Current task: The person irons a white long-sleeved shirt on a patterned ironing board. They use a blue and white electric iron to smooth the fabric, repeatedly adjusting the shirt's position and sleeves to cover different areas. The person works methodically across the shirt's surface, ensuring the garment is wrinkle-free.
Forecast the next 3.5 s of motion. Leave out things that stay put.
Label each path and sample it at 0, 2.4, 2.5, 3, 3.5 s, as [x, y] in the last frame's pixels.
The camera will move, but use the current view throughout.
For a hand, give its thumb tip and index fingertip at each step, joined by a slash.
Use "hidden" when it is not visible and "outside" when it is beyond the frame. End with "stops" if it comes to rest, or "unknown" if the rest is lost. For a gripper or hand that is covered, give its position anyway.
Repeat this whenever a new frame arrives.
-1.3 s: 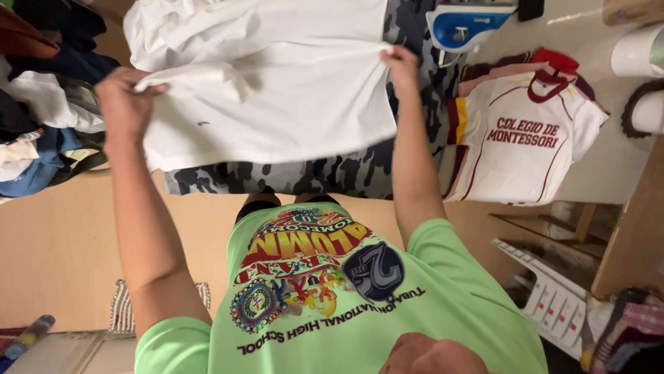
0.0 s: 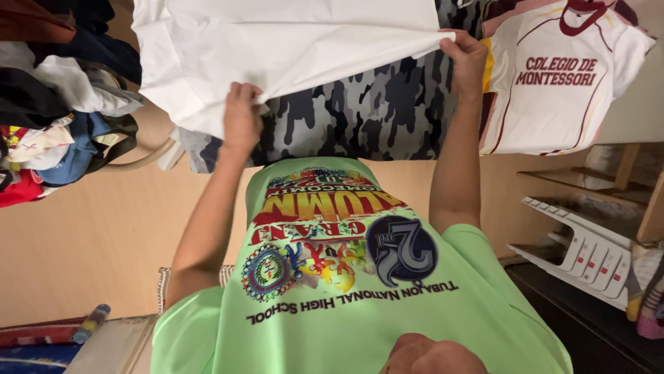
white button-up shirt: [275, 47] outside outside [328, 27] [319, 29]
left hand: [254, 108]/[256, 91] outside [228, 60]/[230, 43] [227, 105]/[239, 89] [198, 76]/[184, 52]
right hand: [442, 40]/[442, 31] [471, 31]/[475, 39] [456, 78]/[461, 95] [444, 118]/[448, 118] [451, 69]/[455, 72]

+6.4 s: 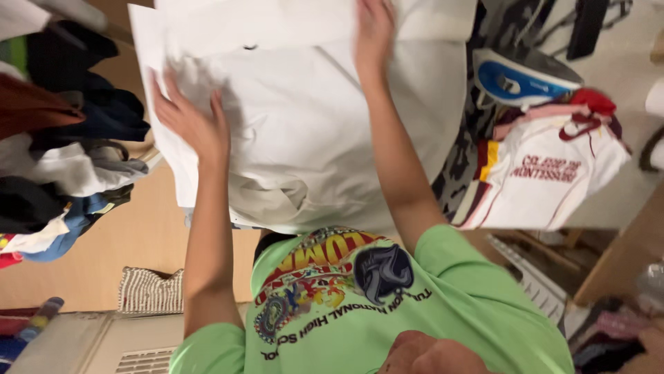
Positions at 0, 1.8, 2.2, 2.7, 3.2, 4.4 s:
white button-up shirt: [306, 114] [317, 101] [332, 94] [329, 120] [315, 142] [305, 118]
blue and white electric iron: [522, 80] [522, 80] [522, 80] [542, 44] hidden [258, 132]
left hand: [220, 100]/[181, 78] [459, 13]/[461, 11] [475, 13]/outside [412, 177]/[415, 145] [272, 157]/[268, 145] [162, 101]/[160, 109]

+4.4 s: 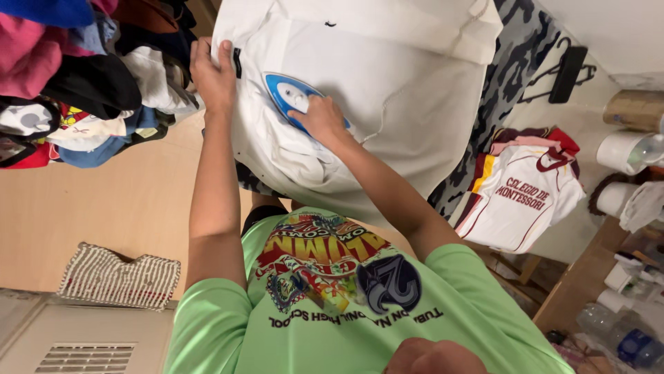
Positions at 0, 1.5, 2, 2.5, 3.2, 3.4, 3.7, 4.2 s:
white button-up shirt: [358, 99] [349, 107] [352, 105] [355, 102] [353, 105] [350, 101] [351, 105] [345, 110]
blue and white electric iron: [301, 104] [318, 64] [314, 45] [331, 39] [307, 54] [291, 82] [291, 64] [326, 125]
left hand: [226, 39]/[219, 47] [268, 40]/[259, 10] unknown
right hand: [289, 106]/[307, 93] [309, 68]/[331, 65] [303, 45]/[329, 34] [318, 38]/[339, 26] [293, 51]/[320, 39] [280, 86]/[305, 72] [280, 74]/[301, 68] [321, 144]/[337, 133]

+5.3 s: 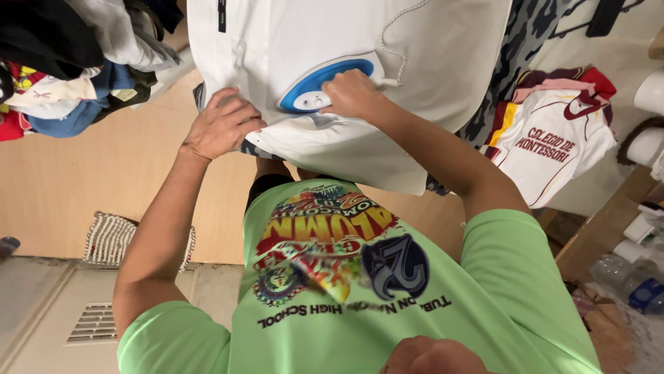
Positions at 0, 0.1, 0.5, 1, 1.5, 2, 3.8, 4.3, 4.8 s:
white button-up shirt: [348, 68] [350, 66] [345, 66] [346, 72] [360, 57] [360, 57] [360, 57] [335, 85] [344, 66]
blue and white electric iron: [325, 86] [319, 89] [313, 58] [391, 33] [448, 45] [486, 46] [531, 58] hidden hidden
left hand: [251, 126]/[260, 126] [250, 117]/[256, 112] [211, 30]/[197, 22] [233, 25]/outside [339, 80]/[347, 26] [345, 78]/[357, 28] [321, 122]/[329, 111] [251, 136]/[260, 121] [247, 14]/[246, 13]
right hand: [320, 117]/[331, 97] [314, 119]/[325, 99] [300, 78]/[322, 63] [380, 38]/[406, 18] [437, 43]/[451, 51] [478, 34]/[503, 39] [543, 46]/[544, 53] [409, 184]/[420, 192] [486, 111]/[479, 113]

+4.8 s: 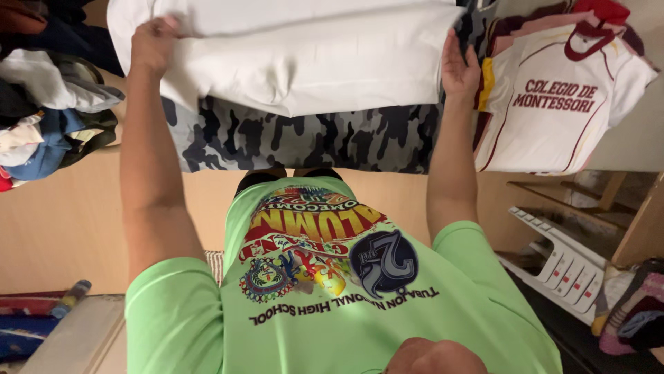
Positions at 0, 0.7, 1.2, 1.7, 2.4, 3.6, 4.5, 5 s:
white button-up shirt: [290, 52] [294, 46] [293, 62] [288, 76] [291, 80] [299, 79] [295, 50] [291, 31]
left hand: [177, 25]/[180, 25] [273, 80]/[260, 57] [258, 163]/[241, 151] [250, 151]/[239, 137] [250, 163]/[242, 162] [189, 107]/[192, 88] [150, 37]/[143, 36] outside
right hand: [458, 61]/[454, 66] [429, 85]/[442, 83] [427, 80]/[431, 81] [289, 140]/[299, 123] [362, 113]/[358, 104] [415, 94]/[424, 74] [467, 18]/[469, 25] outside

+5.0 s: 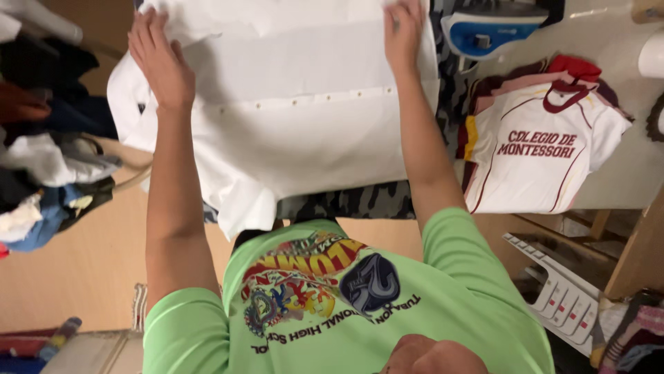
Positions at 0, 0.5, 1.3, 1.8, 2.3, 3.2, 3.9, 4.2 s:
white button-up shirt: [285, 104] [283, 98] [279, 100] [259, 95] [265, 102] [275, 114] [288, 116] [277, 106]
left hand: [170, 52]/[163, 20] [158, 56]/[157, 48] outside outside outside [139, 102]/[138, 115] [161, 114]/[162, 129] [163, 119]/[132, 116]
right hand: [387, 16]/[390, 13] outside [390, 1]/outside outside unknown

